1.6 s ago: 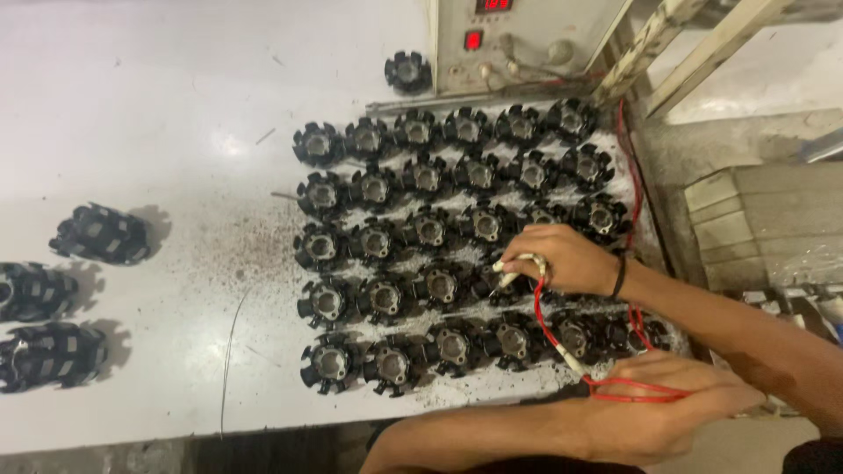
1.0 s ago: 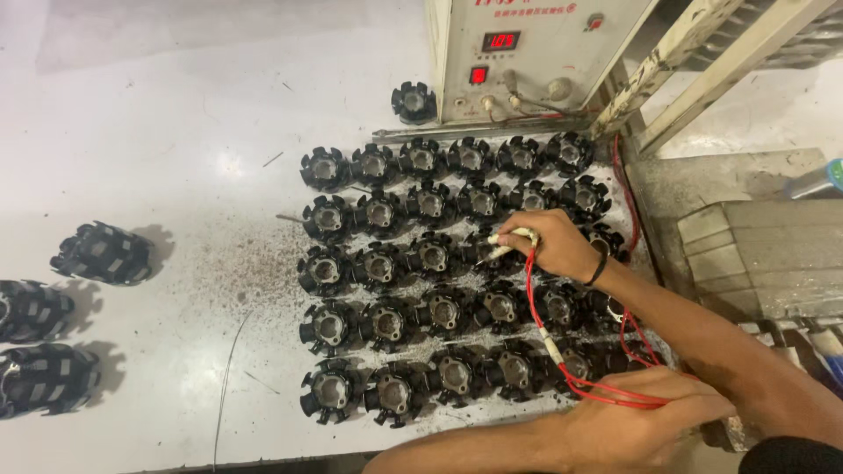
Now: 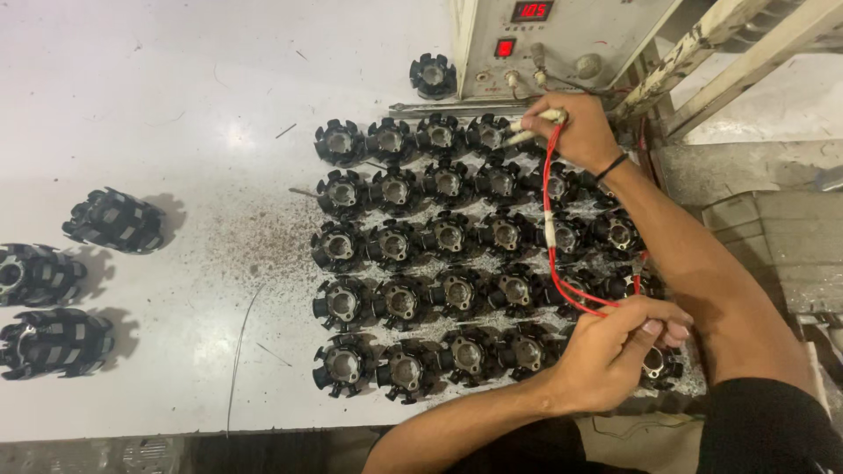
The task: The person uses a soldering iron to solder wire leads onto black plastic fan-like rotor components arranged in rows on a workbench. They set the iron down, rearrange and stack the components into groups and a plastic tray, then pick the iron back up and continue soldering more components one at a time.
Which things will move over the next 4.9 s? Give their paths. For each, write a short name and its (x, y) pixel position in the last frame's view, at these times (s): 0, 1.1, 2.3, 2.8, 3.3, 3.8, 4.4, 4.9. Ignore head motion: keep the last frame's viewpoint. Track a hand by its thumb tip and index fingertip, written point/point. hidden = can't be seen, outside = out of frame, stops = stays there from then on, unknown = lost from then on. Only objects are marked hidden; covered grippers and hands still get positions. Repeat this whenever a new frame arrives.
white probe tool with red wires: (545, 121) (467, 120) (485, 226) (490, 262) (489, 285) (512, 357) (489, 360) (445, 386)
left hand: (655, 320)/(676, 323) (624, 295)/(646, 296) (670, 379)/(692, 385) (689, 412)/(711, 416) (681, 407)/(705, 417) outside outside (689, 437)/(717, 445)
right hand: (518, 130)/(521, 125) (442, 119)/(446, 112) (469, 229)/(469, 219) (471, 263)/(474, 253) (470, 284)/(473, 276) (491, 368)/(491, 353) (465, 375)/(460, 361) (427, 388)/(425, 375)

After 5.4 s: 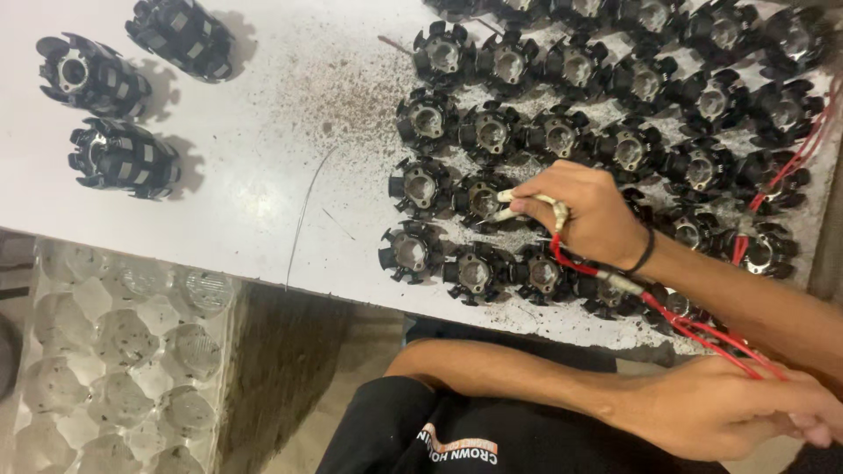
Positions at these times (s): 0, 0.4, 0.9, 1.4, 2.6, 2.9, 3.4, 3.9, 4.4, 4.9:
white probe tool with red wires: (543, 205) (528, 198) (541, 125) (570, 65) outside outside outside (484, 35) (488, 103) (467, 109)
left hand: (782, 419)/(839, 427) (775, 399)/(812, 412) (757, 363)/(781, 381) (764, 370)/(805, 379) (713, 260)/(742, 271) (717, 243)/(743, 253) (666, 213)/(695, 217) (702, 248)/(728, 260) (735, 278)/(758, 297) (730, 292)/(754, 306)
right hand: (517, 208)/(519, 196) (512, 193)/(513, 183) (514, 126)/(519, 116) (536, 73)/(541, 65) outside outside outside (462, 45)/(468, 37) (463, 106)/(468, 95) (446, 116)/(448, 106)

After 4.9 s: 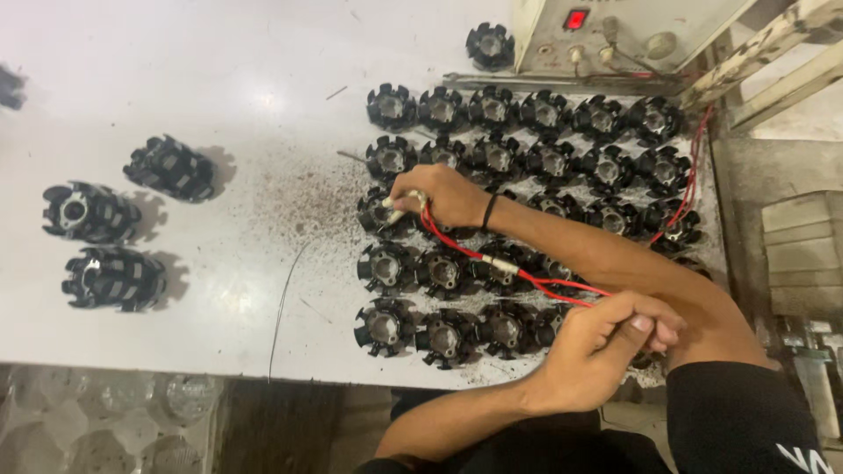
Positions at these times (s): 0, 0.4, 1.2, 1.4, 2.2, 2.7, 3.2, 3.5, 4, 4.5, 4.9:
white probe tool with red wires: (411, 200) (407, 197) (407, 265) (427, 305) (481, 269) outside (828, 104) hidden hidden hidden hidden
tall stack of black rotors: (170, 169) (170, 169) (170, 169) (170, 169) (170, 169) (170, 169) (170, 169) (170, 169) (170, 169) (157, 147) (150, 135)
tall stack of black rotors: (90, 213) (90, 213) (90, 213) (90, 213) (90, 213) (90, 213) (90, 213) (90, 213) (50, 202) (43, 165) (74, 153)
tall stack of black rotors: (113, 278) (113, 278) (113, 278) (113, 278) (113, 278) (111, 274) (110, 269) (109, 267) (103, 259) (122, 205) (121, 186)
black notched rotor: (391, 108) (391, 108) (391, 108) (391, 108) (391, 108) (391, 108) (391, 108) (391, 108) (373, 99) (385, 133) (380, 127)
left hand: (647, 320)/(669, 330) (662, 324)/(683, 337) (680, 360)/(703, 374) (706, 385)/(737, 371) (678, 420)/(717, 431) outside (402, 156)/(419, 135) (129, 253)/(92, 228) (154, 193)/(31, 158) (179, 139)/(104, 138) (179, 263)/(116, 253)
right hand: (397, 206)/(398, 198) (392, 203)/(397, 196) (392, 267)/(397, 259) (406, 315)/(404, 303) (484, 274)/(474, 259) outside (808, 114)/(816, 108) (642, 234)/(647, 215) (371, 103)/(387, 79) (370, 144)/(396, 122) (373, 159)/(395, 128)

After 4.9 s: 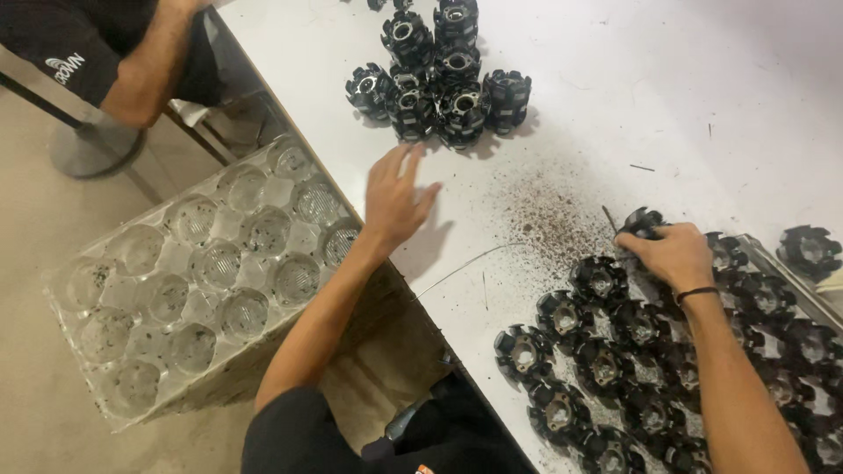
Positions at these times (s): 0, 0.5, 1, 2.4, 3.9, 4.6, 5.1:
clear plastic tray: (217, 267) (211, 270) (198, 253) (578, 237) stops
black notched rotor: (643, 229) (613, 259) (613, 250) (547, 139) (642, 105) stops
black notched rotor: (651, 261) (651, 261) (651, 261) (651, 261) (501, 223) (638, 184) (638, 184)
black notched rotor: (599, 279) (599, 279) (599, 279) (599, 279) (599, 279) (615, 363) (602, 295)
black notched rotor: (564, 316) hidden hidden (595, 318) (432, 177) (491, 180) (540, 166)
black notched rotor: (523, 354) (523, 354) (523, 354) (523, 354) (523, 354) (523, 354) (570, 428)
left hand: (437, 186)/(415, 146) (349, 261)/(346, 258) (194, 280)/(203, 283) (592, 334)/(584, 314) (451, 192)/(431, 173) (519, 202)/(488, 175) (537, 459)/(564, 426)
right hand: (614, 245)/(651, 240) (582, 283)/(609, 269) (579, 277)/(622, 259) (544, 164)/(556, 132) (480, 266)/(506, 242) (597, 368)/(636, 319) (578, 321)/(617, 274)

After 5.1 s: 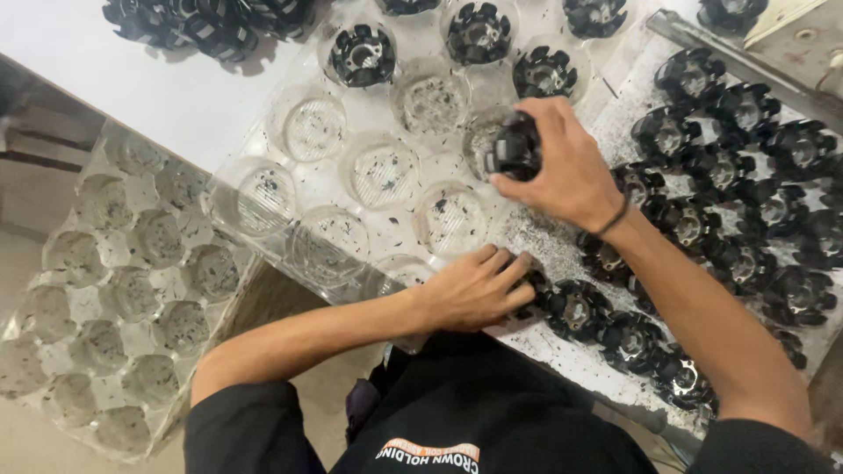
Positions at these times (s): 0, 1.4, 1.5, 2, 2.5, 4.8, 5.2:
clear plastic tray: (129, 292) (129, 292) (129, 292) (129, 292) (129, 292) (399, 126) (435, 136)
black notched rotor: (511, 146) (548, 100) (548, 100) (548, 100) (548, 100) hidden hidden
black notched rotor: (524, 292) (366, 84) (367, 85) (360, 91) (360, 91) hidden hidden
black notched rotor: (665, 134) (669, 130) (644, 172) (520, 175) (403, 179) hidden hidden
black notched rotor: hidden (563, 297) (563, 297) (576, 302) (497, 293) hidden hidden
black notched rotor: hidden (749, 106) (749, 106) (749, 106) (749, 106) (699, 141) (719, 115)
left hand: (506, 330)/(520, 292) (408, 101)/(364, 79) (410, 97)/(365, 75) (545, 351)/(567, 311) (498, 331)/(487, 299) outside (485, 20)/outside
right hand: (499, 184)/(522, 113) (606, 158)/(638, 144) (590, 194)/(632, 170) (506, 215)/(518, 177) (403, 212)/(404, 172) (669, 191)/(675, 159) (682, 128)/(697, 117)

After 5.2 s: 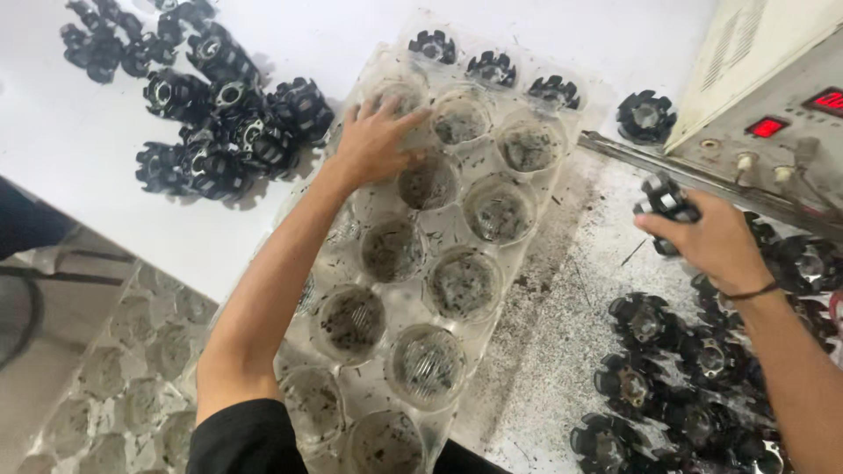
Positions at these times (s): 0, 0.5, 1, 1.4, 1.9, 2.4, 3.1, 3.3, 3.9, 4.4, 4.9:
clear plastic tray: (402, 250) (422, 192) stops
black notched rotor: (666, 211) (548, 76) (562, 86) stops
black notched rotor: hidden (648, 320) (648, 320) (648, 320) (640, 339) (633, 354) (407, 62) (400, 86) (401, 85) (416, 94) (429, 104)
black notched rotor: hidden hidden hidden hidden hidden hidden (694, 271) (591, 146) (446, 147) (434, 183) (434, 183)
black notched rotor: hidden hidden hidden hidden hidden hidden (811, 262) (811, 262) (811, 262) (811, 262) (797, 317)
left hand: (437, 154)/(439, 109) (470, 102)/(485, 32) (467, 101)/(495, 56) (620, 261)/(678, 244) (645, 328)/(681, 312) (614, 348)/(631, 339) (450, 77)/(409, 72) (442, 89)/(399, 86) (426, 90)/(411, 90) (458, 112)/(411, 85) (539, 192)/(548, 178)
right hand: (631, 225)/(647, 213) (507, 103)/(550, 80) (684, 218)/(714, 205) (689, 230)/(730, 235) unknown

